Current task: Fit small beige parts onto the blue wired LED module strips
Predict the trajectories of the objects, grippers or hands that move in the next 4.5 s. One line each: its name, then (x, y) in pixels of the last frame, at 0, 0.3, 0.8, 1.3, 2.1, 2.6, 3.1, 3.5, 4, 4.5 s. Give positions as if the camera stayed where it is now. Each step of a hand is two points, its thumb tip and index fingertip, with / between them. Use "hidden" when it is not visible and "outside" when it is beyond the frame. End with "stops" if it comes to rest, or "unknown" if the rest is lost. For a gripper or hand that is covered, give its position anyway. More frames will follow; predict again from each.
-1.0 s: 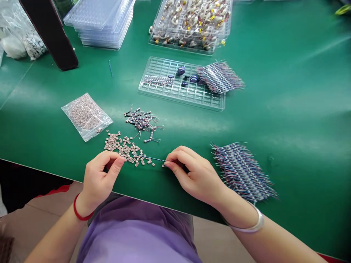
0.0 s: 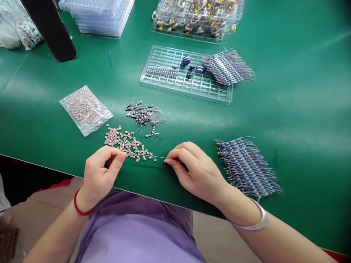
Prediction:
thin blue strip: (150, 156) (151, 158) (150, 160) (157, 140) (168, 149) (183, 121) (159, 143) (139, 158) (143, 162) (140, 157)
left hand: (123, 155)/(123, 162) (122, 156)/(123, 164) (124, 156)/(124, 164) (153, 173)/(151, 168) (183, 180)/(174, 180) (145, 122)/(148, 121) (146, 168)/(149, 165) (129, 164)/(117, 160) (126, 163)/(129, 170) (119, 165)/(121, 163)
right hand: (170, 157)/(169, 164) (170, 159)/(168, 166) (168, 160)/(166, 166) (169, 155)/(174, 162) (189, 175)/(180, 171) (198, 146)/(180, 141) (169, 152)/(168, 156) (158, 155)/(157, 164) (160, 161)/(158, 168) (161, 153)/(162, 162)

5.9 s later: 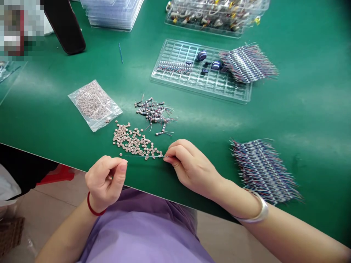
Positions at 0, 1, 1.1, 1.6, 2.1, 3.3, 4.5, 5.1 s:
thin blue strip: (145, 156) (143, 159) (147, 158) (172, 127) (182, 130) (105, 59) hidden hidden
blue wired LED module panel: (264, 171) (264, 171) (264, 171) (264, 171) (264, 171) (264, 171) (237, 147) (221, 141)
left hand: (121, 164)/(125, 166) (115, 162)/(118, 166) (112, 158)/(115, 158) (151, 158)/(151, 157) (186, 160)/(180, 161) (97, 57)/(105, 65) (150, 83)/(149, 90) (151, 94)/(151, 99)
right hand: (169, 155)/(168, 164) (167, 158)/(168, 169) (168, 156)/(171, 165) (194, 144)/(189, 154) (214, 155)/(193, 157) (105, 52)/(108, 50) (239, 138)/(231, 119) unknown

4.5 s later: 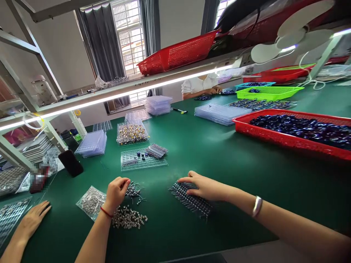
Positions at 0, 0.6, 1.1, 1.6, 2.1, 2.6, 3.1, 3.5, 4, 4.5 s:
blue wired LED module panel: (191, 199) (168, 198) (143, 198) (140, 194) (145, 195) (145, 195) (146, 194) (146, 192) (147, 185) (142, 185)
left hand: (129, 181)/(131, 183) (132, 186)/(134, 187) (137, 186)/(144, 189) (136, 184)/(138, 191) (137, 186)/(138, 194) (138, 186)/(139, 192) (138, 186)/(139, 191) (139, 184)/(140, 191) (140, 184)/(141, 187) (135, 182)/(137, 188)

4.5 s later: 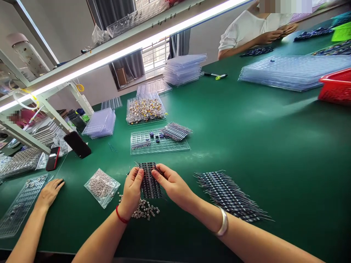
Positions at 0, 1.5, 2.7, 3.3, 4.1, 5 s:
blue wired LED module panel: (149, 180) (151, 184) (152, 178) (149, 173) (149, 173) (146, 167)
left hand: (142, 170)/(145, 175) (145, 171)/(148, 176) (95, 170)/(101, 165) (111, 187)/(105, 186) (144, 168)/(147, 166) (149, 174)/(145, 170)
right hand: (152, 171)/(153, 177) (152, 173)/(150, 176) (154, 166)/(152, 169) (152, 168)/(151, 171) stops

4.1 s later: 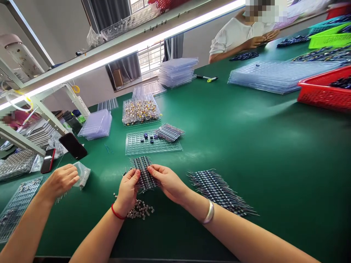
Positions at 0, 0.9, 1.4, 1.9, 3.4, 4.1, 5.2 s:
blue wired LED module panel: (144, 173) (141, 168) (142, 168) (141, 168) (187, 193) stops
blue wired LED module panel: (219, 191) (219, 191) (219, 191) (219, 191) (211, 186) (212, 174) (163, 185)
left hand: (139, 168)/(142, 167) (144, 175)/(140, 171) unknown
right hand: (147, 168)/(146, 173) (147, 172)/(145, 173) (144, 171)/(144, 173) (144, 169)/(141, 170) (209, 201)/(206, 172) (206, 172)/(193, 157) (164, 172)/(162, 169)

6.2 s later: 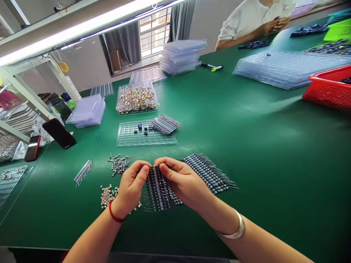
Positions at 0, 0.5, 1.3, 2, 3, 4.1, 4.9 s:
blue wired LED module panel: (158, 188) (158, 176) (154, 176) (151, 167) (149, 160) (147, 157) (147, 160)
left hand: (148, 167)/(152, 171) (153, 165)/(153, 168) (148, 163)/(147, 168) (150, 163)/(149, 166) (147, 161)/(146, 163) stops
right hand: (160, 166)/(156, 168) (160, 158)/(157, 160) (154, 163)/(151, 168) (156, 160)/(154, 165) (155, 160)/(154, 165) (154, 157)/(152, 163) (153, 159)/(149, 167)

